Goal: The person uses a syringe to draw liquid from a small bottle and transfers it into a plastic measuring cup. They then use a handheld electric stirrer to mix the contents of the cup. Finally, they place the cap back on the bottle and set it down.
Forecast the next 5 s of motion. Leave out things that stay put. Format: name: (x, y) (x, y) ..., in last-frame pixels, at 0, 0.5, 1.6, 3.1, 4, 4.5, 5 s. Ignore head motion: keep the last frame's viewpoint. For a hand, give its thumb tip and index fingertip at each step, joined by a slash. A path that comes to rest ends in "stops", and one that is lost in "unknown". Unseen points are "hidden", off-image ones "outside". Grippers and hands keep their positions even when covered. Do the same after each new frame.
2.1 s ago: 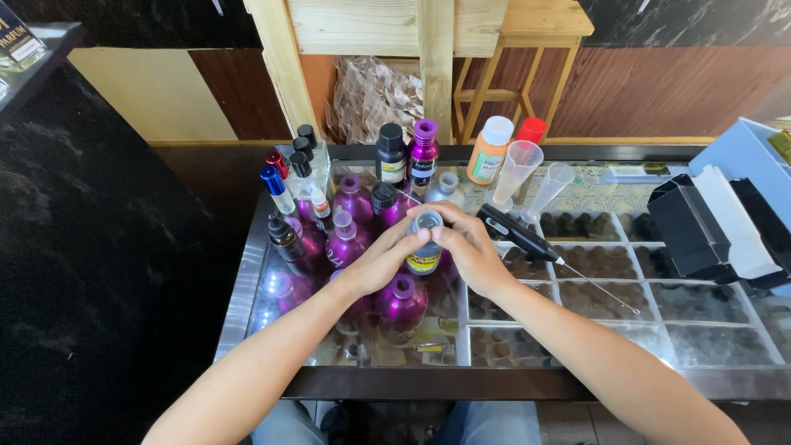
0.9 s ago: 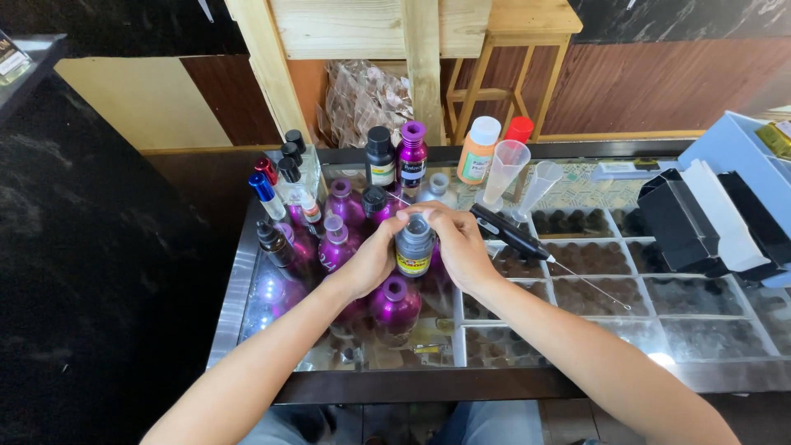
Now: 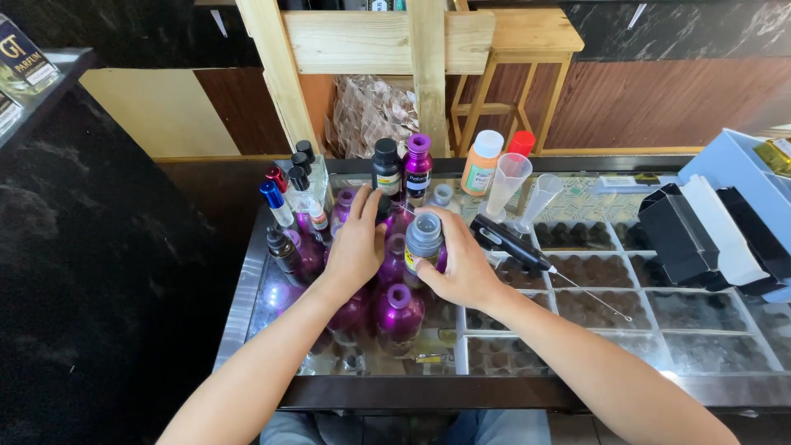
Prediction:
black screw cap: (383, 205) (381, 208) (411, 221) stops
left hand: (380, 228)/(380, 193) (394, 212)/(381, 202) (420, 232)/(409, 209) (411, 230)/(412, 204) (403, 227)/(409, 198) (424, 241)/(417, 206) (418, 237)/(417, 197)
right hand: (419, 262)/(418, 209) (417, 267)/(420, 207) (392, 271)/(409, 223) (395, 273)/(405, 227) stops

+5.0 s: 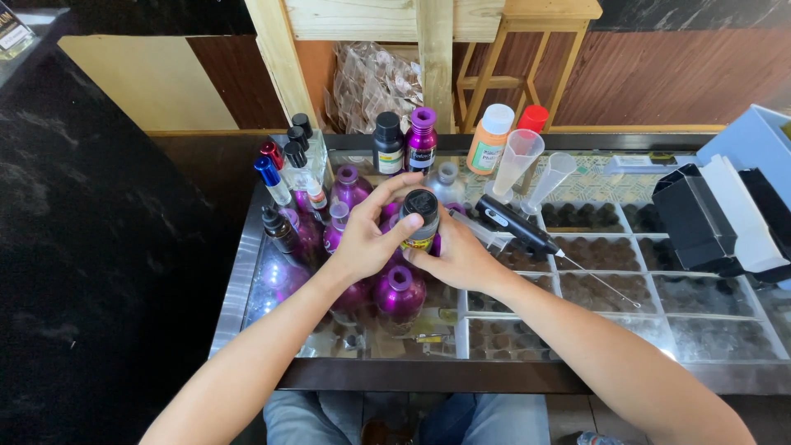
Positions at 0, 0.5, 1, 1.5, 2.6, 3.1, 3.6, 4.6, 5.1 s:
gray bottle with yellow label: (420, 232) (419, 237) (419, 234) (446, 205) (449, 171) (457, 144) stops
black screw cap: (420, 204) (419, 208) (420, 204) (449, 200) (457, 149) (462, 120) stops
left hand: (422, 217)/(421, 174) (433, 230)/(426, 186) (427, 224)/(423, 176) (410, 208)/(411, 209) (420, 234)/(421, 234) (421, 235)/(422, 234) (420, 236)/(422, 236) (481, 199)/(470, 174) (519, 185)/(505, 165)
right hand: (395, 251)/(405, 205) (394, 254)/(413, 208) (396, 252)/(409, 207) (428, 215)/(446, 174) (420, 218)/(435, 200) (423, 217)/(441, 180) (421, 211)/(434, 176) (518, 220)/(534, 227) (526, 217)/(544, 225)

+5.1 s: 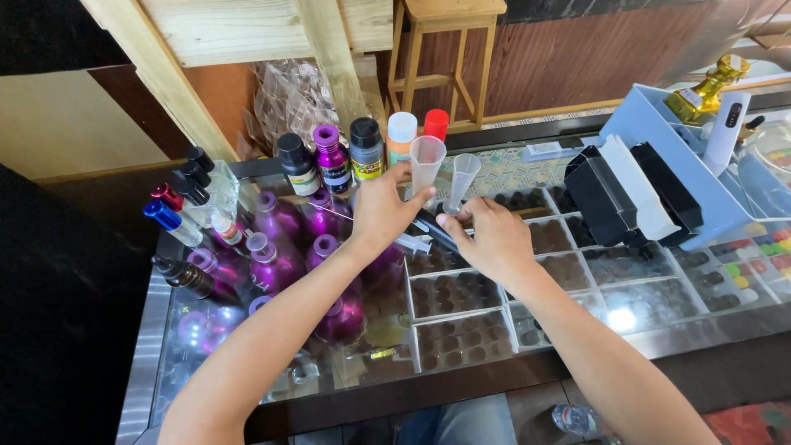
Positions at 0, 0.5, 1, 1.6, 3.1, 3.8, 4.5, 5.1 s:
large clear plastic measuring cup: (425, 166) (356, 176) (325, 217) (324, 215) (323, 213) (319, 211) (294, 193) (281, 185)
small clear plastic measuring cup: (461, 180) (461, 180) (463, 181) (430, 172) (364, 178) stops
clear syringe with long needle: (408, 241) (408, 241) (408, 241) (408, 241) (408, 241) (408, 241) (408, 241) (379, 232)
left hand: (432, 189)/(418, 171) (375, 205)/(355, 190) (331, 247)/(319, 223) (330, 256)/(319, 223) (326, 248)/(322, 224) (327, 246)/(316, 228) (299, 234)/(294, 232) (304, 238)/(310, 232)
right hand: (443, 221)/(463, 225) (437, 229)/(453, 230) (458, 211)/(474, 189) (416, 199)/(422, 192) (369, 236)/(369, 224) (404, 210)/(412, 193) (401, 209)/(412, 193) (387, 238)/(395, 232)

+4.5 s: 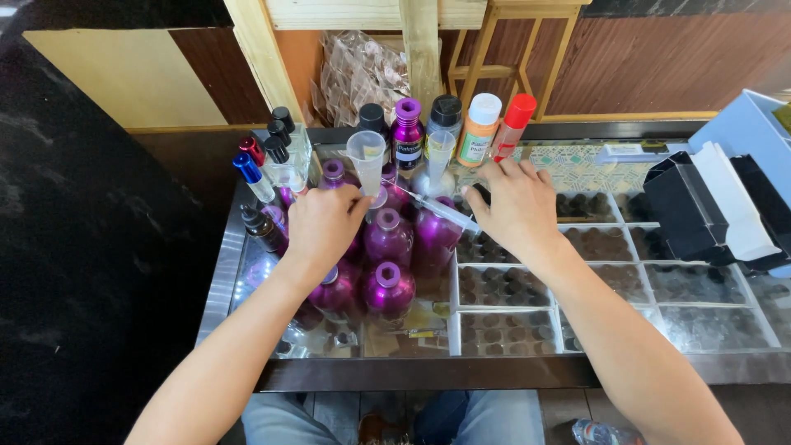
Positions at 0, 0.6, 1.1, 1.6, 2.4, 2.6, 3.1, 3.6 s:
large clear plastic measuring cup: (367, 163) (356, 154) stops
small clear plastic measuring cup: (438, 157) (438, 157) (438, 157) (438, 157) (382, 170) (382, 172) (387, 167) (387, 167)
clear syringe with long needle: (447, 213) (446, 213) (460, 223) (452, 219) hidden hidden hidden hidden
left hand: (366, 205)/(360, 202) (370, 209)/(375, 204) (370, 206)/(373, 199) (375, 209)/(377, 202) (376, 218)/(369, 208) (377, 220)/(372, 210) (382, 216)/(383, 209) (395, 215)/(392, 194)
right hand: (471, 193)/(483, 178) (452, 220)/(461, 215) (459, 231)/(466, 220) (449, 220)/(457, 208) (378, 200)/(393, 197) (392, 208)/(399, 179) (462, 201)/(461, 192) (446, 175)/(490, 114)

